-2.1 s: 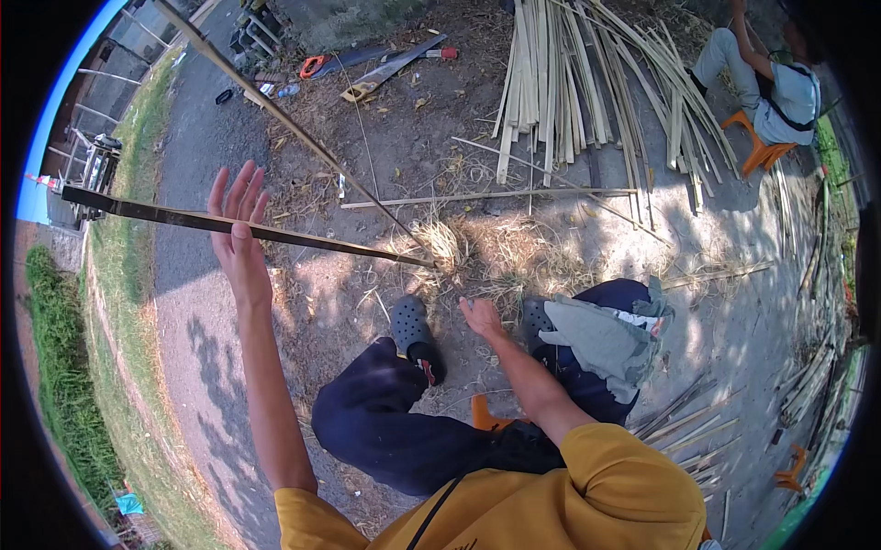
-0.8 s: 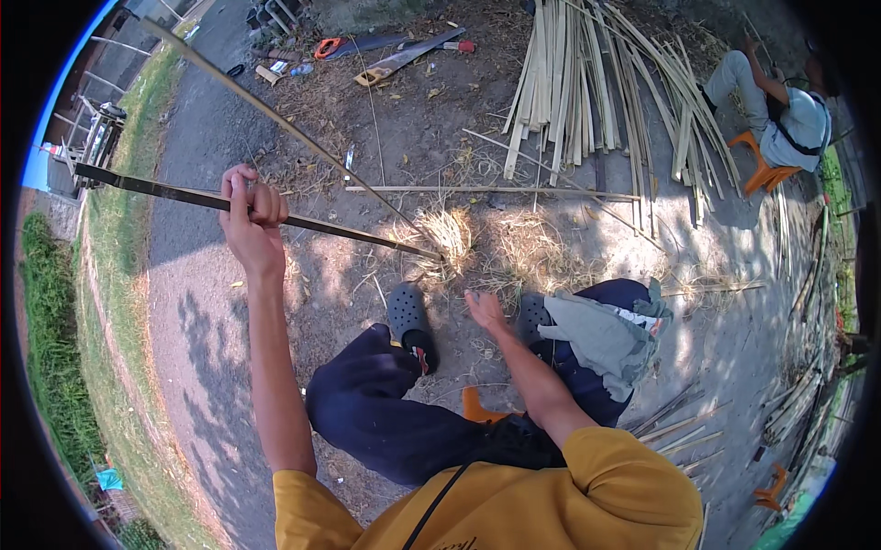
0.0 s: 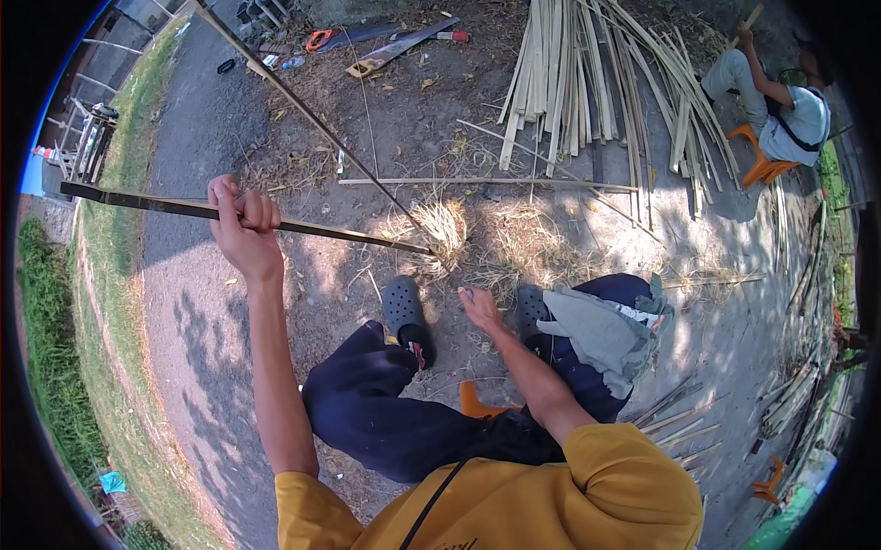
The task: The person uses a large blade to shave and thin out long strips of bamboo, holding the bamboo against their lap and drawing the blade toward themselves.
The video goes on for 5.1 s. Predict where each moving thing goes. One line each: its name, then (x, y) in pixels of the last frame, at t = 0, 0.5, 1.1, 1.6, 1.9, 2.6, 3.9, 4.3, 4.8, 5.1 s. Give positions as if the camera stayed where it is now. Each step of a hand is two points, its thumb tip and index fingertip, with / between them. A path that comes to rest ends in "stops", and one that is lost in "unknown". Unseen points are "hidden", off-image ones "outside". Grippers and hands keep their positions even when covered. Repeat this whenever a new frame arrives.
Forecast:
machete with wooden handle: (458, 276) (480, 292) (484, 289) (503, 267) (518, 210) (524, 220) (482, 259) (490, 271) (488, 249) (517, 193)
wide bamboo strip: (251, 219) (257, 223) (248, 239) (218, 278) (182, 329) (363, 293) (388, 277) stops
thin bamboo strip: (317, 122) (317, 122) (317, 122) (317, 122) (317, 122) (317, 122) (381, 140) (335, 141) (355, 123) (341, 176)
left hand: (214, 180)/(236, 185) (213, 185)/(234, 188) (210, 201)/(231, 206) (149, 244)/(168, 241) (80, 330)/(91, 321) (293, 313)/(301, 308) (440, 231)/(447, 221) (424, 217)/(426, 214) (355, 131)/(358, 123) (398, 125)/(419, 116)
right hand: (460, 287)/(468, 294) (478, 296)/(485, 300) (481, 294)/(487, 303) (495, 281)/(498, 297) (514, 240)/(507, 257) (519, 246)/(525, 259) (491, 287)/(502, 299) (498, 297)/(507, 306) (487, 274)/(497, 288) (496, 239)/(502, 254)

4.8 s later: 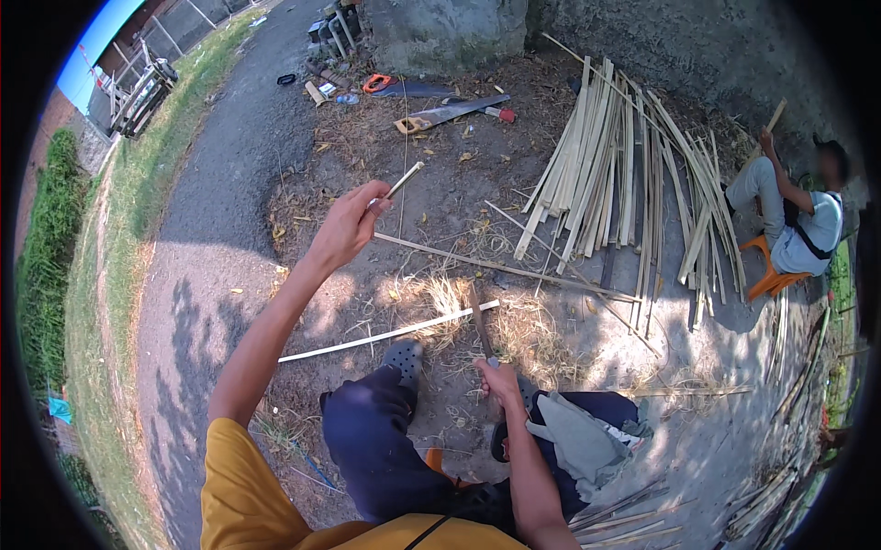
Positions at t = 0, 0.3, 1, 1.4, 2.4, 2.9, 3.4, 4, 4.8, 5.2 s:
machete with wooden handle: (482, 333) (518, 293) (707, 391) (708, 409) (692, 439) (690, 457) (691, 463) (691, 457) (696, 468) (692, 474)
thin bamboo strip: (384, 197) (353, 277) (386, 473) (388, 423) outside outside outside outside outside outside
thin bamboo sliver: hidden hidden hidden hidden hidden hidden hidden (567, 457) (544, 514) (544, 526)
left hand: (383, 200)/(388, 192) (421, 223)/(442, 217) (556, 430)/(591, 403) (286, 338)/(260, 308) (506, 434)/(527, 427) (520, 456)/(535, 445) (532, 454)/(536, 445) (519, 467)/(516, 459) (377, 549)/(399, 502) outside/(374, 517)
right hand: (476, 356)/(482, 370) (489, 332)/(492, 346) (640, 408)/(649, 406) (667, 401)/(674, 405) (600, 447)/(624, 445) (608, 459)/(628, 453) (617, 458)/(638, 455) (622, 446)/(645, 447) (639, 456)/(658, 456) (634, 466)/(654, 464)

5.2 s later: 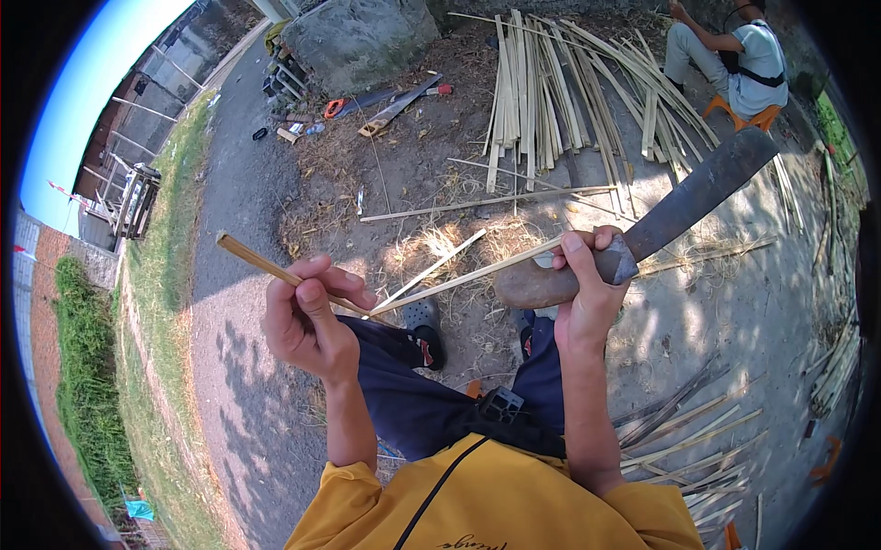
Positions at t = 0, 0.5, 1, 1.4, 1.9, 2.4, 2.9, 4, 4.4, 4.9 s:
machete with wooden handle: (647, 232) (653, 233) (613, 147) (492, 238) (476, 329) (463, 343) (383, 308) (350, 232) (407, 236) (414, 230)
thin bamboo strip: (317, 290) (275, 322) (291, 298) (366, 322) (340, 321) (375, 325) (357, 316) (258, 188) (314, 197) (323, 181)
thin bamboo sliver: (468, 276) (451, 272) (288, 319) (384, 346) (343, 312) (381, 309) hidden (278, 139) (325, 142) (329, 155)
left hand: (298, 281)/(316, 257) (134, 338)/(142, 324) (267, 313)/(268, 305) (367, 344)/(356, 351) (340, 337)/(326, 339) (371, 337)/(365, 337) (346, 345)/(338, 352) (217, 153)/(210, 144) (285, 111)/(252, 80) (180, 128)/(198, 83)
right hand: (566, 235)/(598, 237) (596, 221)/(616, 227) (577, 162)/(570, 172) (500, 314)/(511, 322) (524, 381)/(540, 373) (521, 387)/(536, 373) (432, 340)/(448, 326) (381, 263)/(405, 287) (426, 255)/(442, 284) (427, 243)/(447, 274)

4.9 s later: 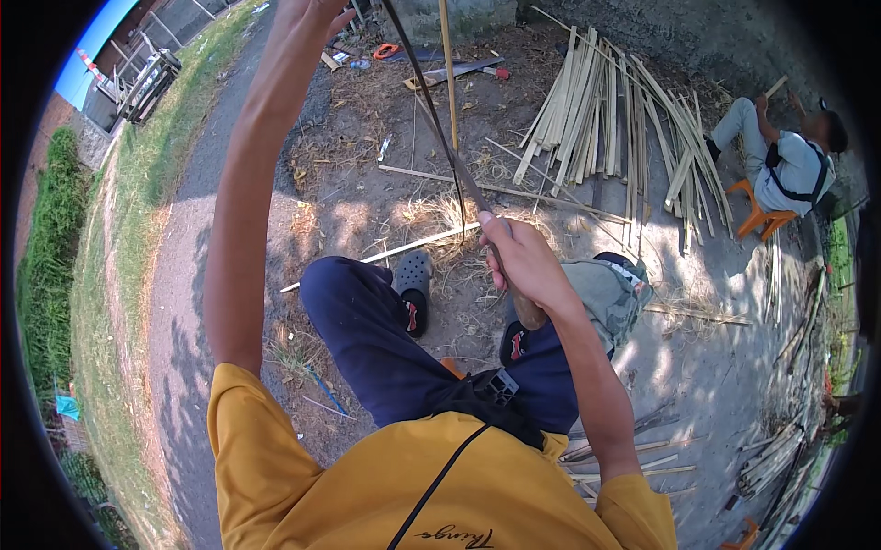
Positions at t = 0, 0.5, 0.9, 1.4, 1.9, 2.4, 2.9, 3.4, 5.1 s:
machete with wooden handle: (472, 192) (457, 220) (444, 184) (474, 217) (487, 241) (488, 255) (490, 238) (481, 222) (475, 232)
thin bamboo strip: (431, 107) (422, 123) (415, 136) (411, 125) (421, 136) (402, 138) (331, 110) (286, 145) hidden
thin bamboo sliver: (450, 85) (526, 147) (501, 96) (429, 84) (456, 87) (444, 91) (357, 110) (353, 75) (413, 290)
left hand: outside (315, 2)/outside (426, 123)/(433, 106) (378, 36)/(402, 35) (401, 48)/(434, 60) (353, 23)/(374, 61) outside/(172, 41) unknown
right hand: (485, 210)/(487, 246) (464, 234)/(475, 261) (452, 188)/(459, 222) (479, 222)/(483, 255) (486, 240)/(486, 266) (487, 262)/(489, 283) (487, 243)/(495, 261) (482, 241)/(491, 256) (482, 243)/(485, 264)

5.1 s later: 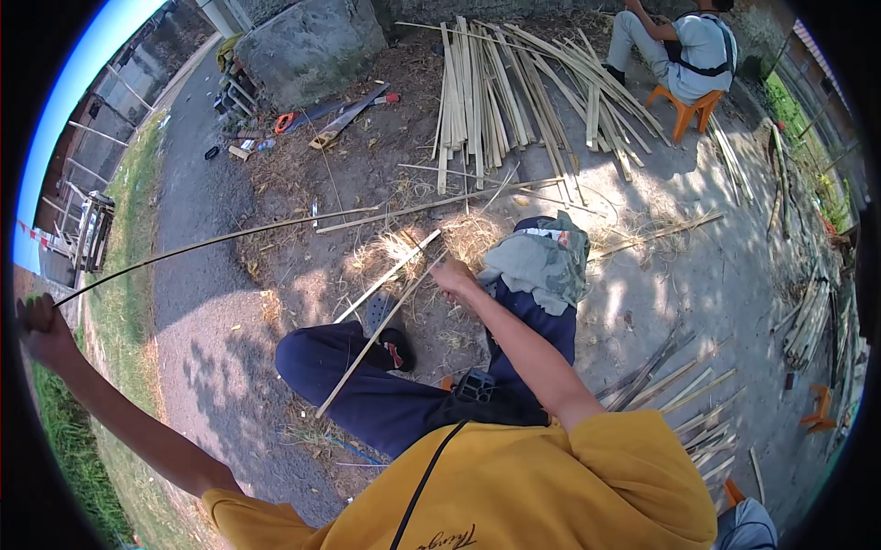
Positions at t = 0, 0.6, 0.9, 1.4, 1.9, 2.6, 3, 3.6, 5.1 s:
machete with wooden handle: (423, 253) (425, 151) (391, 135) (472, 150) (540, 113) (597, 128) (595, 126) (605, 138) (596, 122)
thin bamboo strip: hidden (172, 250) (148, 252) (172, 249) (326, 199) (387, 204) (376, 209) (387, 197) (410, 217)
thin bamboo sliver: (383, 327) (423, 225) (346, 161) (359, 192) stops
right hand: (433, 260)/(444, 278) (427, 168)/(443, 181) (395, 156)/(414, 169) (477, 166)/(498, 168) (511, 122)/(508, 133) (554, 126)/(565, 129) (552, 124)/(562, 126) (567, 125)/(570, 119) (558, 119)/(564, 114)

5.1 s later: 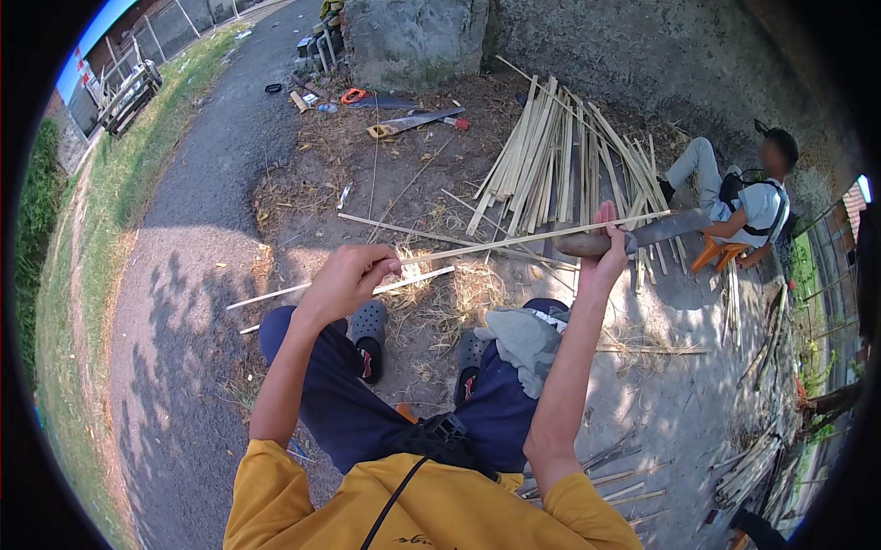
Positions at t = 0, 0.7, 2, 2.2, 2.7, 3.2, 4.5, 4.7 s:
machete with wooden handle: (641, 235) (568, 276) (440, 322) (441, 324) (442, 321) (442, 322) (443, 305) (439, 306)
thin bamboo strip: (452, 252) (509, 304) (517, 299) (522, 306) (526, 312) (513, 319) (497, 331) (486, 339)
left hand: (394, 262)/(392, 263) (470, 345)/(478, 343) (453, 357)/(451, 374) (464, 361)/(461, 375) (472, 363)/(474, 372) (465, 364)/(461, 367) (461, 362)/(452, 368) (447, 368)/(436, 372)
right hand: (611, 219)/(618, 217) (567, 347)/(576, 348) (485, 378)/(508, 364) (480, 378)/(505, 364) (485, 375)/(509, 363) (482, 370)/(507, 363) (476, 358)/(495, 356) (479, 358)/(499, 355)

